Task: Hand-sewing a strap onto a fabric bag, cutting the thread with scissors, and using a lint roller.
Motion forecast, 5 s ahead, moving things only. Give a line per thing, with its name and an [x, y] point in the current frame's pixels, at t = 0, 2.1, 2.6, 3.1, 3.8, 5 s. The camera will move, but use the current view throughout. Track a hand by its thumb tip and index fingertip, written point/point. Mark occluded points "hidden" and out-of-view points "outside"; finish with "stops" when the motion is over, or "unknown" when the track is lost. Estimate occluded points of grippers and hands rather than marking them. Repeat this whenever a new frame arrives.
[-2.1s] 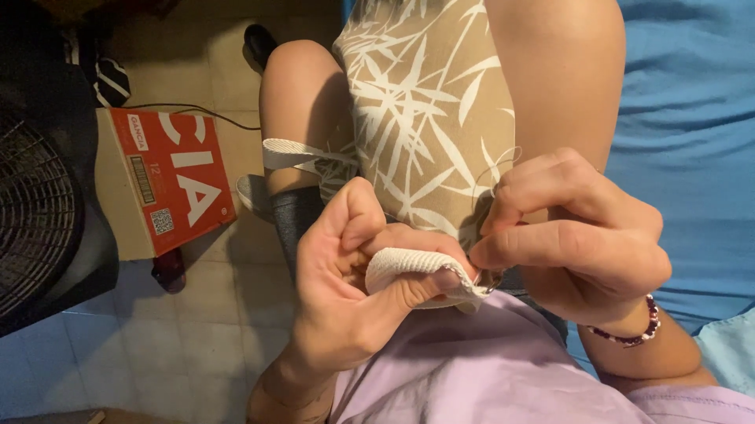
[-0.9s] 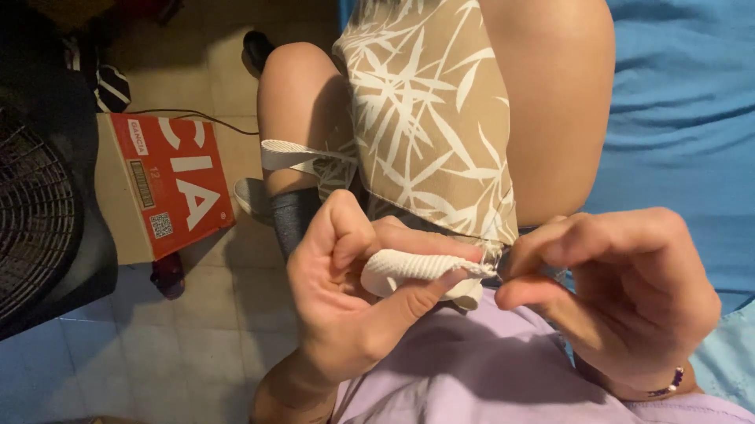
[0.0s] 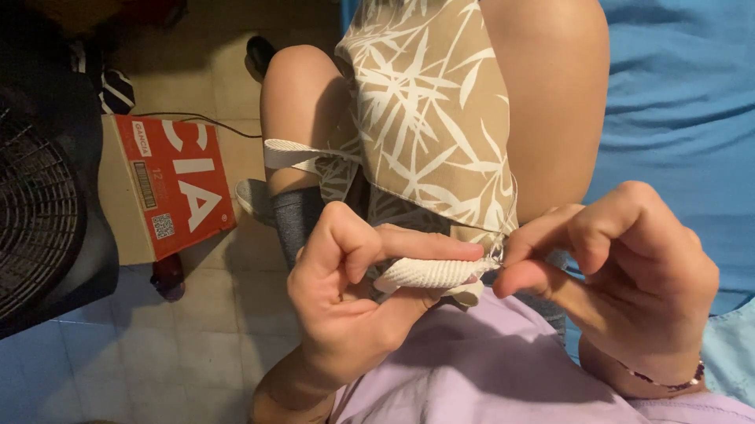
beige leaf-print fabric bag with white strap: [427, 141] [423, 158] [415, 154] [420, 148] [426, 137] [425, 140]
sewing needle with white thread: [498, 266] hidden hidden hidden [476, 259] [468, 266]
left hand: [450, 276]/[365, 279] [403, 258]/[321, 272] [366, 237]/[390, 270] [407, 263]/[378, 248] [447, 273]/[362, 248] [455, 272]/[401, 258]

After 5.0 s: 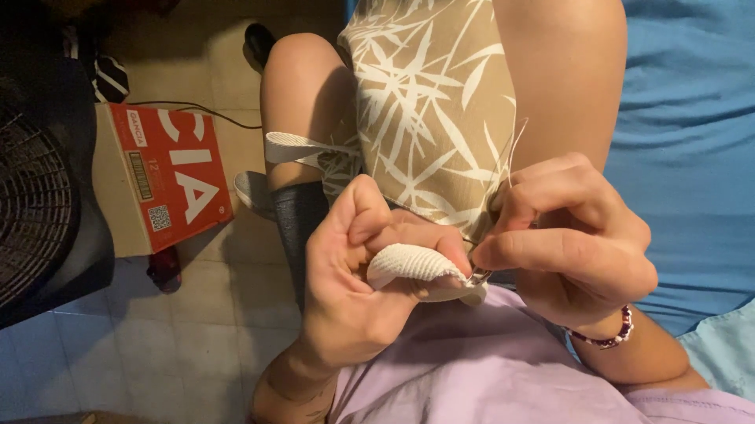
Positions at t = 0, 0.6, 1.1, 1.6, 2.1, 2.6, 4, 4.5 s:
sewing needle with white thread: [473, 266] [477, 269] [494, 291] [470, 267] [477, 268] [476, 267] [615, 328] [586, 324]
left hand: [459, 273]/[404, 257] [462, 256]/[379, 242] [472, 266]/[372, 256] [428, 258]/[345, 257] [391, 248]/[349, 266] [377, 246]/[350, 267] [383, 242]/[343, 257] [400, 240]/[329, 262]
right hand: [503, 227]/[486, 236] [525, 250]/[533, 212] [489, 296]/[523, 333] [463, 298]/[490, 263] [482, 282]/[493, 267] [474, 286]/[489, 271] [603, 320]/[590, 278] [622, 359]/[596, 348]

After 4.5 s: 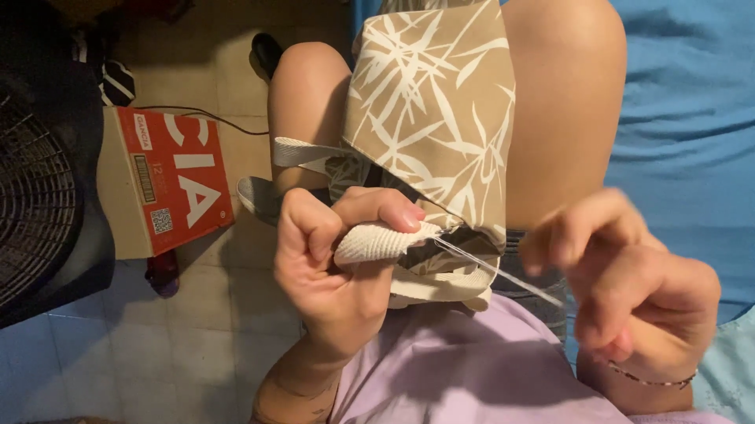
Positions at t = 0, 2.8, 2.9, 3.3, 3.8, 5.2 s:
beige leaf-print fabric bag with white strap: [429, 141] [437, 138] [438, 136] [443, 126] stops
sewing needle with white thread: [578, 313] hidden hidden [515, 243] [510, 240] [493, 231]
left hand: [397, 231]/[328, 252] [446, 235]/[380, 207] [458, 243]/[392, 212] [464, 237]/[386, 220] [472, 233]/[388, 219] [478, 237]/[378, 216]

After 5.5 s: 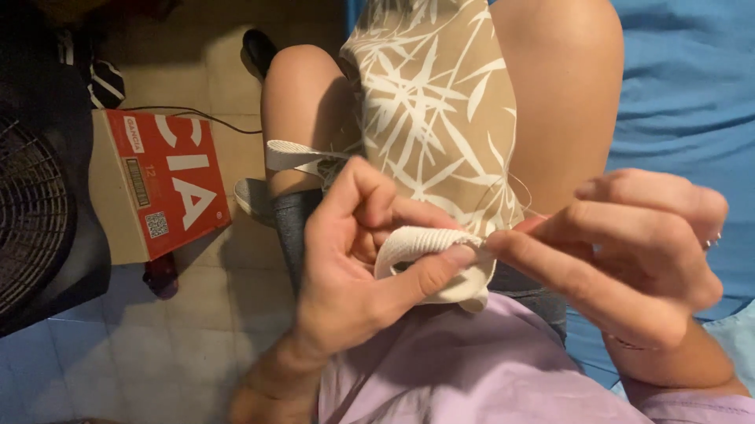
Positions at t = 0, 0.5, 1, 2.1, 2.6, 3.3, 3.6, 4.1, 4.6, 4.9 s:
beige leaf-print fabric bag with white strap: [434, 141] [433, 137] [438, 126] [435, 116] [435, 114] [406, 138] [412, 139] stops
sewing needle with white thread: [484, 243] [526, 249] [526, 248] [513, 258] [553, 226] [406, 277] [425, 256] [432, 262] [428, 262] [439, 258]
left hand: [465, 261]/[387, 228] [499, 254]/[404, 214] [506, 250]/[405, 199] [511, 251]/[395, 204] [530, 274]/[451, 184] [346, 293]/[375, 234] [392, 246]/[392, 233] [414, 254]/[405, 245] [419, 261]/[410, 247] [422, 261]/[413, 248]
right hand: [514, 209]/[511, 237] [575, 224]/[542, 235] [569, 243]/[548, 238] [580, 257]/[522, 246] [620, 194]/[586, 209] [432, 310]/[418, 293] [435, 274]/[437, 260] [442, 269]/[443, 270] [436, 272]/[437, 269] [445, 270]/[485, 245]

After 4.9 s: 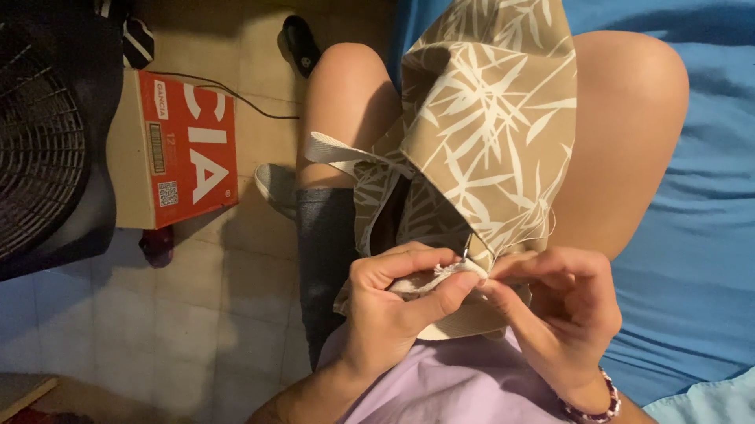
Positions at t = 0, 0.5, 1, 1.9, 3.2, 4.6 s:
beige leaf-print fabric bag with white strap: [481, 159] [481, 165] [480, 169] [479, 173] [507, 190] [514, 188]
sewing needle with white thread: [486, 278] [492, 285] [489, 284] [558, 282] hidden [484, 190]
left hand: [473, 279]/[462, 264] [476, 283]/[471, 271] [482, 289]/[473, 284] [469, 275]/[463, 258] [489, 235]/[481, 220] [486, 192]/[466, 198]
right hand: [489, 290]/[537, 273] [495, 293]/[553, 295] [497, 298]/[513, 279] [568, 297]/[577, 269] outside [642, 331]/[723, 285]

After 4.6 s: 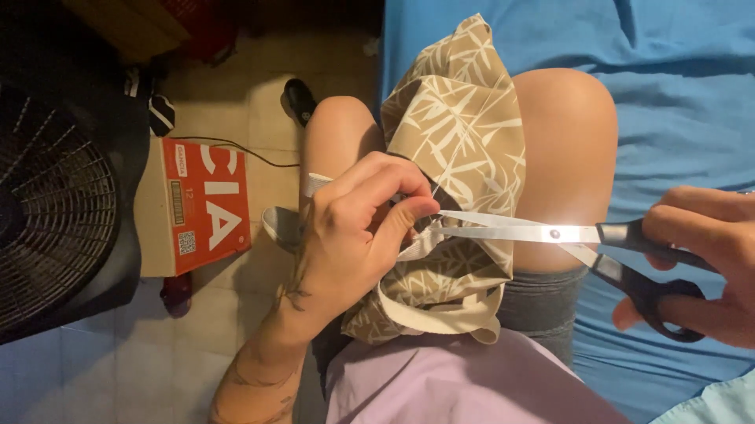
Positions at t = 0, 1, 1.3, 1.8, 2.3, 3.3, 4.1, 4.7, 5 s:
beige leaf-print fabric bag with white strap: [451, 188] [506, 147] stops
sewing needle with white thread: [435, 194] [444, 159] [533, 120] [587, 145] [673, 151] [565, 197] [579, 183] [598, 207] [572, 219]
black-handled scissors: [584, 244] [667, 56] [624, 44] [573, 62] stops
left hand: [435, 195]/[423, 203] [436, 168]/[441, 181] [518, 114]/[519, 136] [570, 138]/[555, 164] [689, 198]/[675, 144] [565, 192]/[557, 201] [581, 190]/[572, 194] [598, 240]/[612, 206] [588, 238]/[592, 244]
right hand: [617, 318]/[677, 266] [672, 120]/[714, 92] [651, 79]/[657, 65] [600, 175]/[616, 157] [719, 156]/[682, 177] [590, 193]/[566, 205] [612, 179]/[588, 180] [627, 191]/[608, 221] [623, 194]/[590, 210]

